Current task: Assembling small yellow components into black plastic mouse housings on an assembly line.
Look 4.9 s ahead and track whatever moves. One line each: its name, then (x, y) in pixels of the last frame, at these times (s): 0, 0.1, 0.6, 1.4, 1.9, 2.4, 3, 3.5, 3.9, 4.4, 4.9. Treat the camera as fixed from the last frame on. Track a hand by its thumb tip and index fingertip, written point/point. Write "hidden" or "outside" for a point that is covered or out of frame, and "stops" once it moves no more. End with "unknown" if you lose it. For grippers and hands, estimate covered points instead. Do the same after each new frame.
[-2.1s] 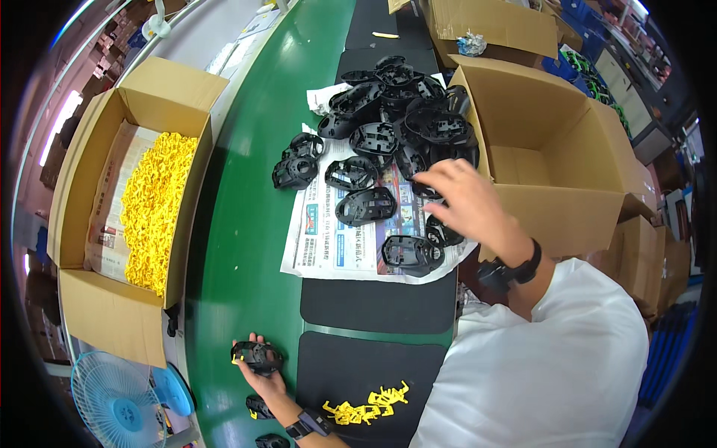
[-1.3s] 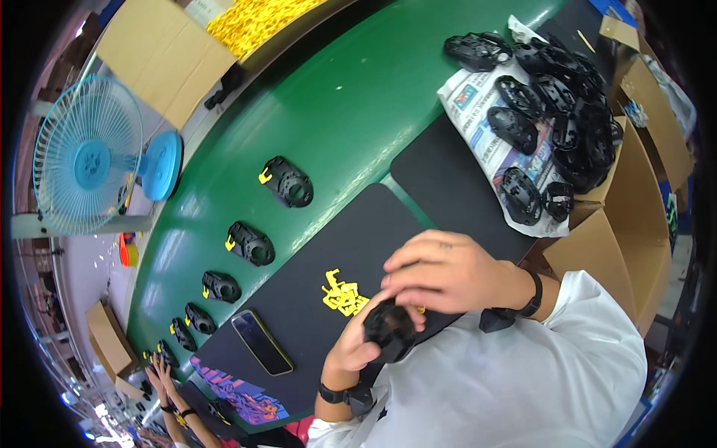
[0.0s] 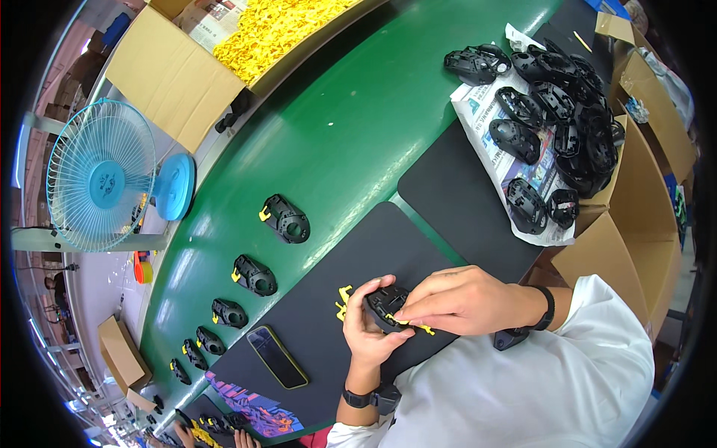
black mouse housing: (388, 308) (387, 309) (383, 299) (292, 208) (279, 229) stops
black mouse housing: (520, 106) (520, 106) (520, 106) (515, 101) (419, 235) (328, 342) (358, 318) (381, 295) (384, 292) (389, 288) (388, 285)
small yellow plastic clip: (393, 318) (393, 319) (383, 314) (271, 195) (252, 230) stops
small yellow plastic clip: hidden hidden hidden hidden hidden hidden (398, 308) (394, 303) (392, 296) (400, 292) (406, 287)
left hand: (416, 332)/(374, 278) (418, 331)/(374, 279) (405, 315)/(357, 285) (274, 196)/(278, 182) (371, 291)/(337, 207) (288, 373)/(305, 302) (341, 344)/(351, 282) (407, 326)/(365, 262) (415, 321)/(369, 260) (420, 319)/(368, 260) (422, 337)/(354, 275)
right hand: (418, 324)/(401, 319) (416, 324)/(401, 320) (423, 331)/(390, 334) (519, 129)/(517, 107) (494, 214)/(475, 192) (416, 313)/(408, 305) (420, 310)/(401, 307) (411, 310)/(394, 300) (414, 304)/(401, 300) (420, 305)/(405, 303) (425, 323)/(399, 322)

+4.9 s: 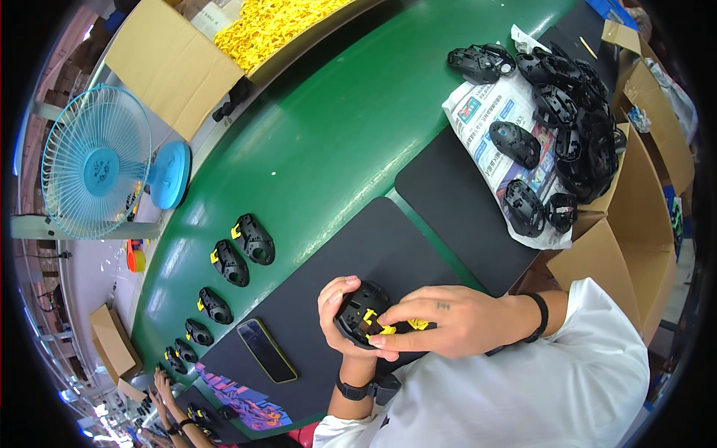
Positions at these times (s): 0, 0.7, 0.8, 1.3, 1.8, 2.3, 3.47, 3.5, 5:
black mouse housing: (362, 315) (295, 218) (292, 220) (248, 277) stops
black mouse housing: (473, 64) (473, 64) (473, 64) (468, 67) (468, 73) (500, 138) (350, 320) (360, 320) (370, 294)
black mouse housing: (496, 58) (496, 58) (496, 58) (496, 58) (494, 69) (513, 115) (507, 119) stops
small yellow plastic clip: (379, 325) (272, 211) (268, 215) (229, 278) stops
small yellow plastic clip: hidden hidden hidden hidden hidden hidden (402, 300) (400, 298) (377, 307)
left hand: (404, 357)/(334, 289) (256, 207)/(270, 190) (250, 211)/(249, 196) (312, 294)/(313, 280) (329, 320)/(329, 309) (334, 321)/(336, 311) (333, 346)/(350, 286) (346, 345)/(361, 286) (379, 321)/(354, 264)
right hand: (408, 342)/(379, 343) (507, 158)/(509, 129) (511, 159)/(512, 129) (478, 90)/(480, 58) (484, 96)/(481, 65) (518, 157)/(517, 123) (422, 295)/(412, 290) (420, 294)/(411, 289) (397, 313)/(386, 305)

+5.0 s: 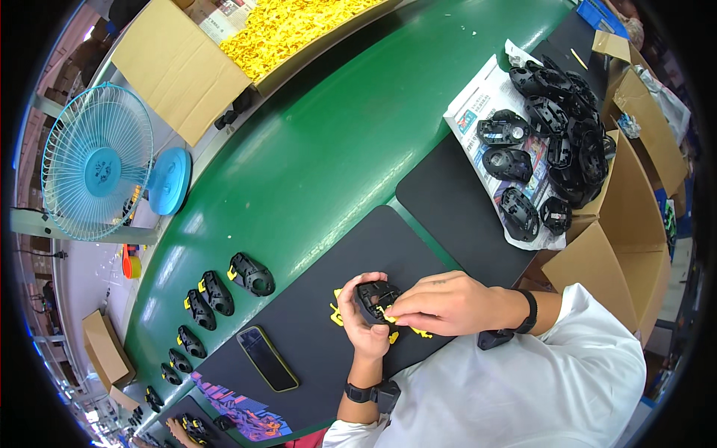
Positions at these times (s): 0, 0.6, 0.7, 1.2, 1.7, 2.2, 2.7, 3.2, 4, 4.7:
black mouse housing: (376, 302) (377, 306) (377, 306) (377, 296) (386, 276) (280, 243) (287, 243) stops
black mouse housing: (503, 129) (503, 129) (503, 129) (503, 129) (503, 129) (505, 128) (468, 293) (385, 361) (392, 301) (381, 295)
small yellow plastic clip: (387, 314) (388, 321) (389, 321) (386, 312) (398, 292) (258, 231) (266, 237) stops
small yellow plastic clip: hidden hidden hidden hidden hidden hidden hidden hidden (407, 294) (385, 305)
left hand: (386, 329)/(357, 274) (400, 335)/(356, 284) (403, 335)/(356, 285) (406, 333)/(348, 282) (400, 310)/(348, 255) (265, 232)/(249, 221) (397, 352)/(382, 271) (349, 364)/(372, 327) (386, 331)/(370, 262) (396, 327)/(352, 259)
right hand: (403, 320)/(392, 313) (406, 324)/(392, 320) (407, 325)/(392, 321) (411, 321)/(388, 322) (426, 301)/(397, 296) (498, 152)/(493, 136) (491, 270)/(477, 262) (430, 329)/(419, 317) (416, 300)/(405, 293) (408, 320)/(398, 309)

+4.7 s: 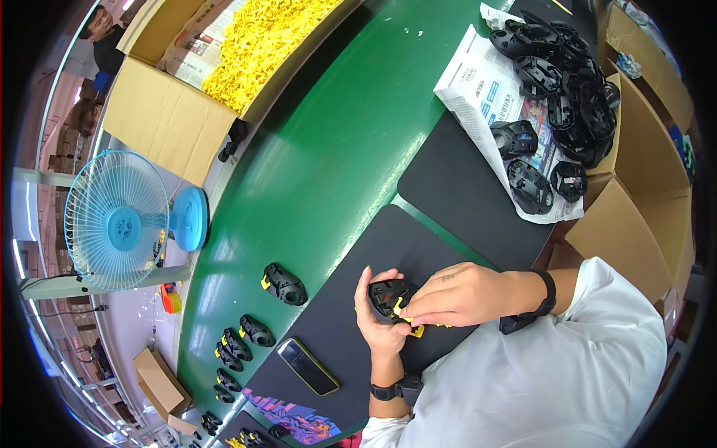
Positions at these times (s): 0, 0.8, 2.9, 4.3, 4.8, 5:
black mouse housing: (391, 301) (393, 302) (280, 296) stops
black mouse housing: (514, 139) (514, 139) (466, 147) (453, 158) stops
black mouse housing: hidden hidden hidden (489, 179) (395, 301) (392, 307)
small yellow plastic clip: (400, 309) (400, 312) (262, 297) stops
left hand: (409, 331)/(364, 267) (423, 327)/(365, 268) (346, 307)/(345, 293) (385, 323)/(356, 283) (396, 315)/(371, 257) (390, 320)/(378, 267)
right hand: (421, 322)/(409, 313) (424, 315)/(402, 312) (459, 182)/(461, 161) (482, 187)/(491, 149) (573, 167)/(578, 134) (579, 175)/(590, 115)

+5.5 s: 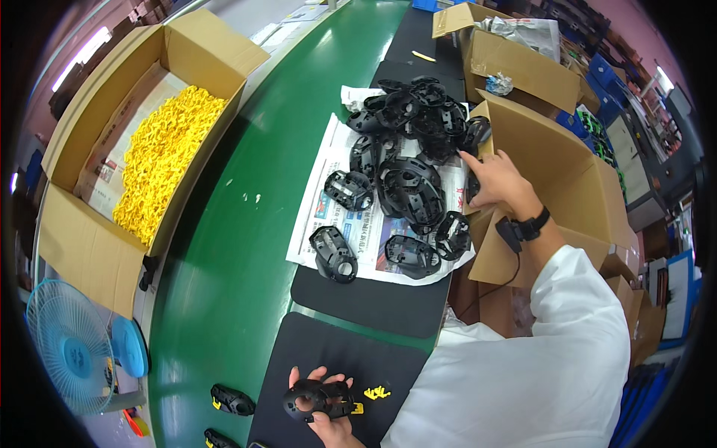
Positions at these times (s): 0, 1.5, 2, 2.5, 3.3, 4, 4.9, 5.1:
black mouse housing: (318, 400) outside (278, 441) (300, 406) (274, 408) (291, 397) (292, 405) (299, 404)
black mouse housing: (474, 185) (352, 219) stops
small yellow plastic clip: hidden outside outside (301, 445) (282, 418) (301, 404) (314, 411) (322, 411)
left hand: (314, 414)/(289, 374) (308, 432)/(312, 395) (295, 438)/(259, 391) (328, 404)/(309, 358) (321, 416)/(263, 360) (339, 410)/(275, 367) (355, 419)/(275, 408) (342, 407)/(284, 412)
right hand: (473, 206)/(460, 151) (383, 424)/(379, 419) (342, 440)/(339, 436) (338, 357)/(328, 356) (329, 399)/(312, 396) (339, 395)/(320, 397) (352, 408)/(329, 417) (358, 410)/(335, 416)

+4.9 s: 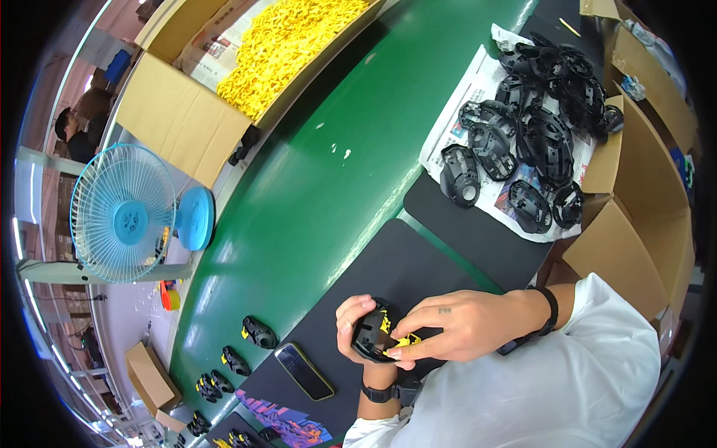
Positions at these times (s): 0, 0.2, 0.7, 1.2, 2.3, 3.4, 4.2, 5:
black mouse housing: (375, 330) (389, 331) (325, 268) (295, 292) stops
black mouse housing: (493, 151) (493, 151) (493, 151) (486, 152) (391, 352) (400, 317) (395, 312) (349, 260)
small yellow plastic clip: (398, 345) (412, 347) (313, 267) (277, 295) stops
small yellow plastic clip: (448, 332) (448, 332) (448, 332) (448, 332) hidden (407, 323) (408, 328) (339, 260)
left hand: (417, 366)/(340, 325) (411, 347)/(350, 333) (303, 270)/(294, 239) (293, 296)/(275, 283) (372, 371)/(377, 322) (426, 331)/(382, 304) (431, 326)/(377, 322) (343, 271)/(320, 234)
right hand: (420, 352)/(396, 354) (429, 357)/(404, 356) (466, 204)/(454, 166) (497, 166)/(486, 129) (450, 325)/(452, 317) (423, 332)/(410, 323) (430, 328)/(411, 334) (442, 287)/(416, 265)

